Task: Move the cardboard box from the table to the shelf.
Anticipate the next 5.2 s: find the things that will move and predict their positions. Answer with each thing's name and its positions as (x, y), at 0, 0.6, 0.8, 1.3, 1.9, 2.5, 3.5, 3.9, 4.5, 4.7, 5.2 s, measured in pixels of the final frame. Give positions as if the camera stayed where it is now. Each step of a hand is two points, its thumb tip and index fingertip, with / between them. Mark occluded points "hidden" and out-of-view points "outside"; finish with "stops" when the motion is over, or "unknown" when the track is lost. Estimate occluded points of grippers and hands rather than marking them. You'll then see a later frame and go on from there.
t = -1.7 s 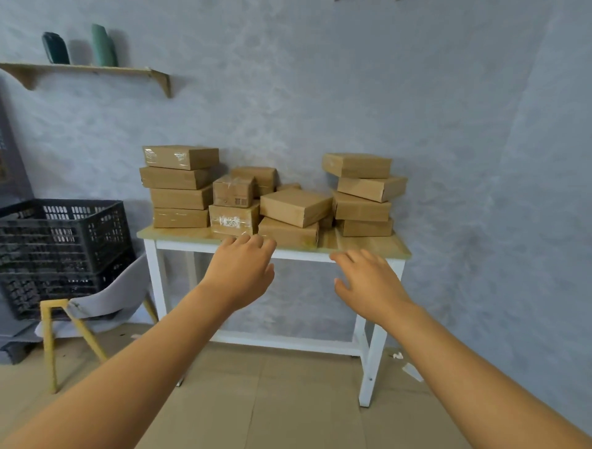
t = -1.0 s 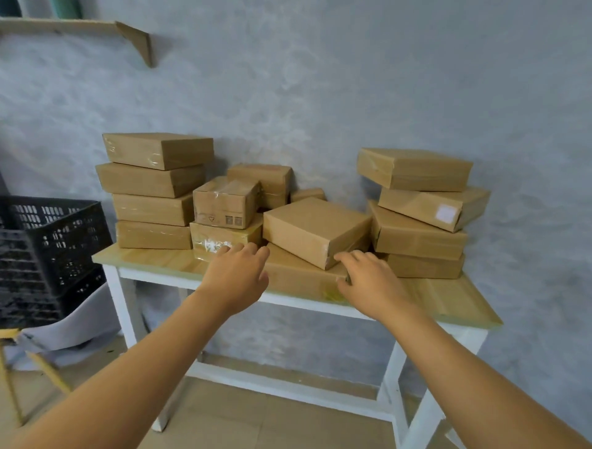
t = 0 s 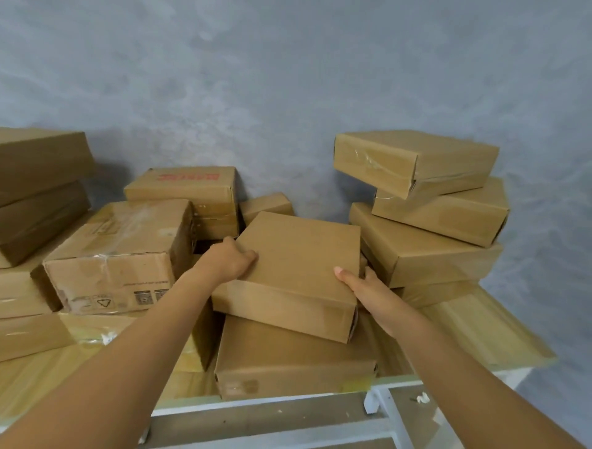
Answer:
flat cardboard box with 处理中 sticker: (294, 273) (294, 185) (294, 165) (257, 170) (289, 201) (294, 160) (309, 183) (322, 210) (478, 292) outside hidden
left hand: (256, 249)/(231, 243) (229, 185)/(202, 174) (262, 198)/(236, 177) (277, 153)/(211, 164) (215, 168)/(229, 183) (219, 158)/(230, 164) (238, 174)/(245, 172) (256, 193)/(242, 185) (379, 250)/(339, 226) (462, 376)/(407, 307) unknown
right hand: (329, 264)/(352, 264) (343, 182)/(345, 187) (329, 179)/(372, 154) (280, 219)/(278, 167) (355, 203)/(346, 204) (390, 151)/(363, 158) (384, 170)/(368, 153) (390, 181)/(375, 180) outside/(547, 243) outside unknown

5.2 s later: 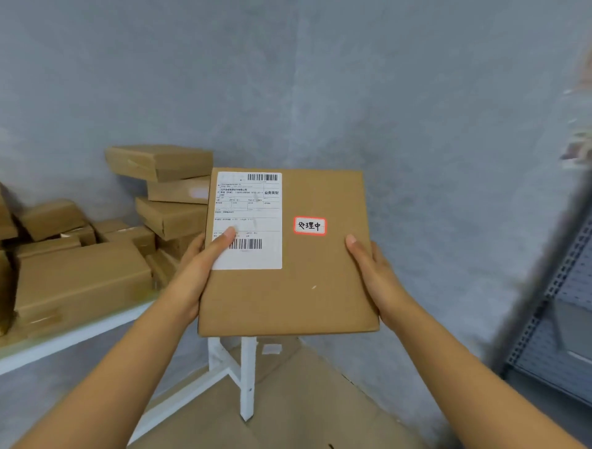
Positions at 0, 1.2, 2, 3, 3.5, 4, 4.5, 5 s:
flat cardboard box with 处理中 sticker: (289, 252) outside hidden hidden hidden hidden hidden hidden
left hand: (234, 231)/(233, 228) outside unknown

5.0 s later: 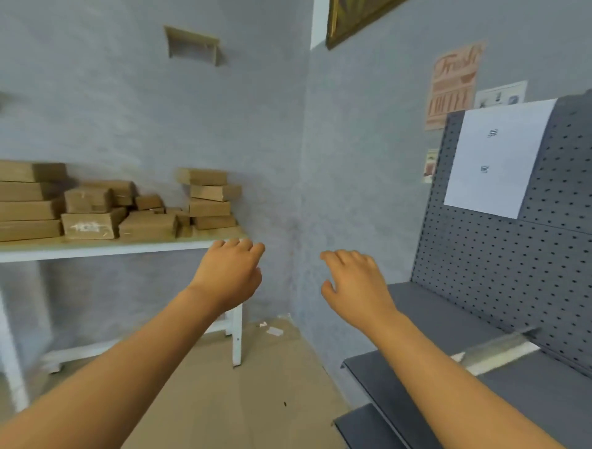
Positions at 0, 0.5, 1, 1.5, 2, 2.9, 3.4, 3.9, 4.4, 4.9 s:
yellow-taped cardboard box with 待处理 sticker: (148, 225) (148, 225) (148, 225) (148, 225) (148, 225) (148, 224) (146, 216) (140, 195) (125, 195) (129, 198)
left hand: (256, 265)/(257, 251) (162, 233)/(164, 224) (138, 222)/(139, 217) (123, 219)/(122, 214) (130, 218)/(124, 214) (131, 218)/(121, 226) (126, 218)/(118, 222) (146, 190)/(140, 191) (133, 192)/(114, 188) (109, 191)/(105, 191)
right hand: (328, 276)/(322, 254) (218, 240)/(215, 228) (181, 223)/(175, 216) (165, 216)/(163, 212) (166, 220)/(169, 218) (163, 219)/(169, 225) (157, 211)/(164, 214) (142, 196)/(154, 191) (136, 201)/(133, 195) (152, 206)/(162, 210)

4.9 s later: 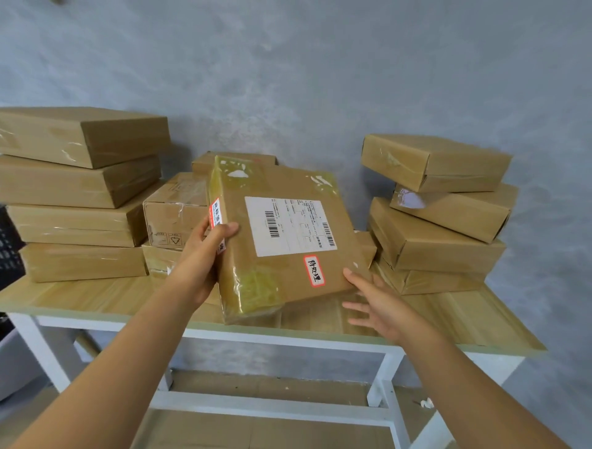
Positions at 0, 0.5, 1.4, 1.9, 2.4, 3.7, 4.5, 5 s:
yellow-taped cardboard box with 待处理 sticker: (287, 239) (298, 220) (341, 236) (531, 347) hidden hidden hidden hidden
left hand: (240, 225)/(232, 212) (269, 243)/(246, 221) (298, 216)/(282, 214) (444, 278)/(429, 267) unknown
right hand: (343, 270)/(354, 267) (331, 239)/(317, 249) (383, 251)/(389, 228) outside unknown

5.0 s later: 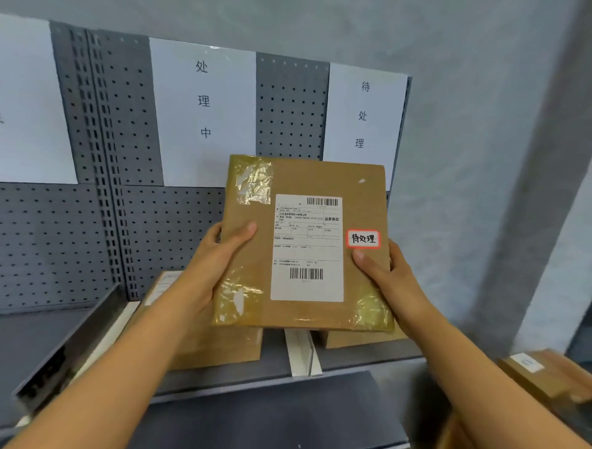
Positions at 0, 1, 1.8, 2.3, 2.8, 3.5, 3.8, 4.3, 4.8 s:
yellow-taped cardboard box with 待处理 sticker: (305, 243) (383, 258) (373, 268) (394, 262) (394, 262) hidden hidden hidden hidden
left hand: (255, 223)/(244, 222) (337, 242)/(335, 256) (327, 248)/(323, 267) (315, 242)/(300, 235) outside unknown
right hand: (356, 253)/(369, 233) (401, 242)/(389, 252) (390, 250)/(392, 262) (338, 246)/(326, 226) (130, 329)/(87, 302) unknown

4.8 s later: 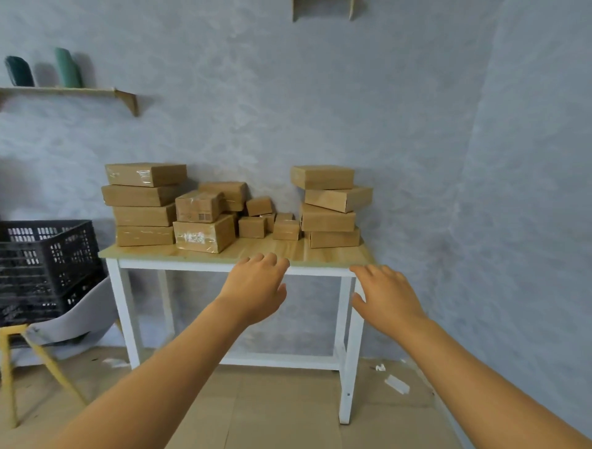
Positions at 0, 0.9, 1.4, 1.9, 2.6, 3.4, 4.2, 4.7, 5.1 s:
flat cardboard box with SF sticker: (323, 177) (323, 177) (323, 177) (324, 177) (329, 167) (305, 157) (256, 180) (266, 180) (285, 178)
left hand: (288, 278)/(289, 260) (307, 213)/(307, 205) (292, 177)/(288, 181) (311, 171)/(309, 178) (313, 167)/(308, 173) (326, 158)/(311, 165) (239, 167)/(235, 174) (235, 171)/(248, 176) (260, 167)/(267, 171)
right hand: (356, 289)/(350, 265) (346, 215)/(343, 204) (340, 181)/(347, 175) (343, 171)/(353, 175) (349, 168)/(349, 173) (310, 183)/(325, 159) (277, 191)/(286, 183) (287, 173)/(291, 182) (306, 173)/(311, 177)

